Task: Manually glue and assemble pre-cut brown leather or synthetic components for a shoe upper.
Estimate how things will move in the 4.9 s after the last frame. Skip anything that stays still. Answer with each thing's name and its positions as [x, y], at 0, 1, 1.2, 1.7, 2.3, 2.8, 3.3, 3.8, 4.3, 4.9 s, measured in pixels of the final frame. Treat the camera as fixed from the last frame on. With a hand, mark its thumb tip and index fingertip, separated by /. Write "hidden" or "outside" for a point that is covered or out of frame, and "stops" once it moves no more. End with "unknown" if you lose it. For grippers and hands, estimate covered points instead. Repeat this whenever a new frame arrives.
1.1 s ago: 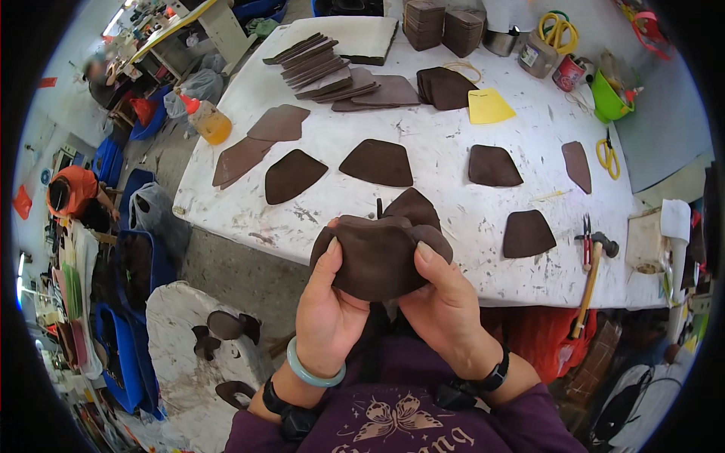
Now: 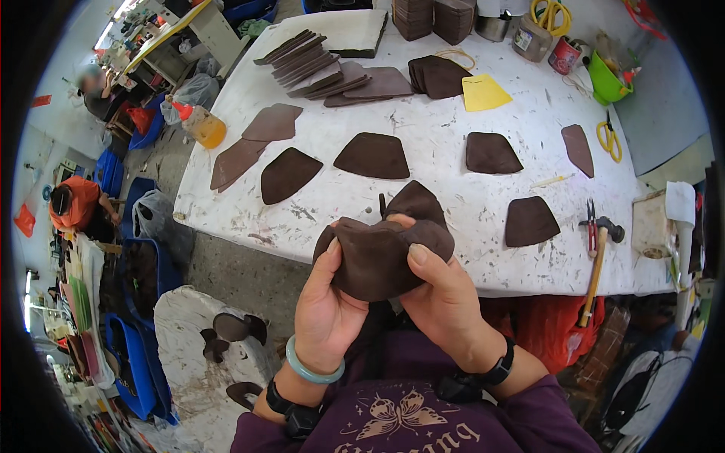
dark brown leather shoe upper assembly: [382, 258] [383, 252] [382, 251] [380, 252] [389, 235] [386, 233] [382, 240] [379, 245] [401, 252] [405, 259]
left hand: [332, 243]/[355, 223] [327, 249]/[355, 225] [335, 249]/[358, 224] [340, 252]/[355, 226] [290, 249]/[359, 217] [345, 265]/[369, 248] [340, 261]/[352, 226] [336, 262]/[351, 235] [268, 277]/[278, 291] [313, 235]/[311, 234]
right hand: [410, 252]/[396, 223] [418, 240]/[416, 209] [423, 233]/[417, 207] [423, 231]/[416, 207] [446, 223]/[425, 206] [446, 222]/[425, 204] [438, 232]/[414, 213] [432, 235]/[416, 215] [421, 256]/[413, 231] [423, 269]/[418, 243]

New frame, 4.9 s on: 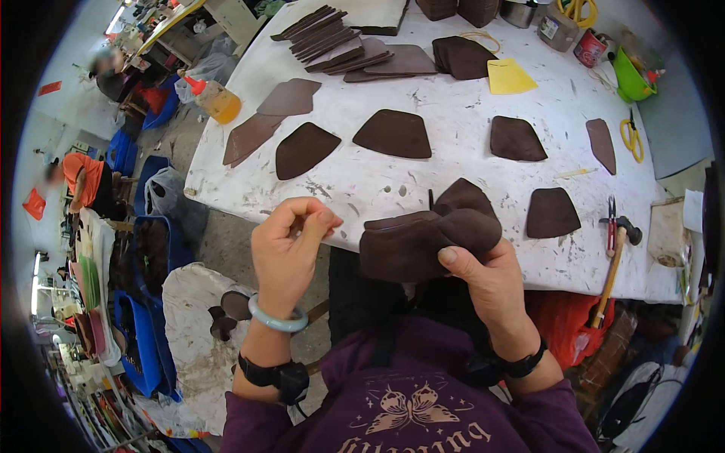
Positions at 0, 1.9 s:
left hand: [328, 214]/[326, 213] [355, 272]/[364, 220]
right hand: [443, 255]/[439, 227] [465, 248]/[462, 233]

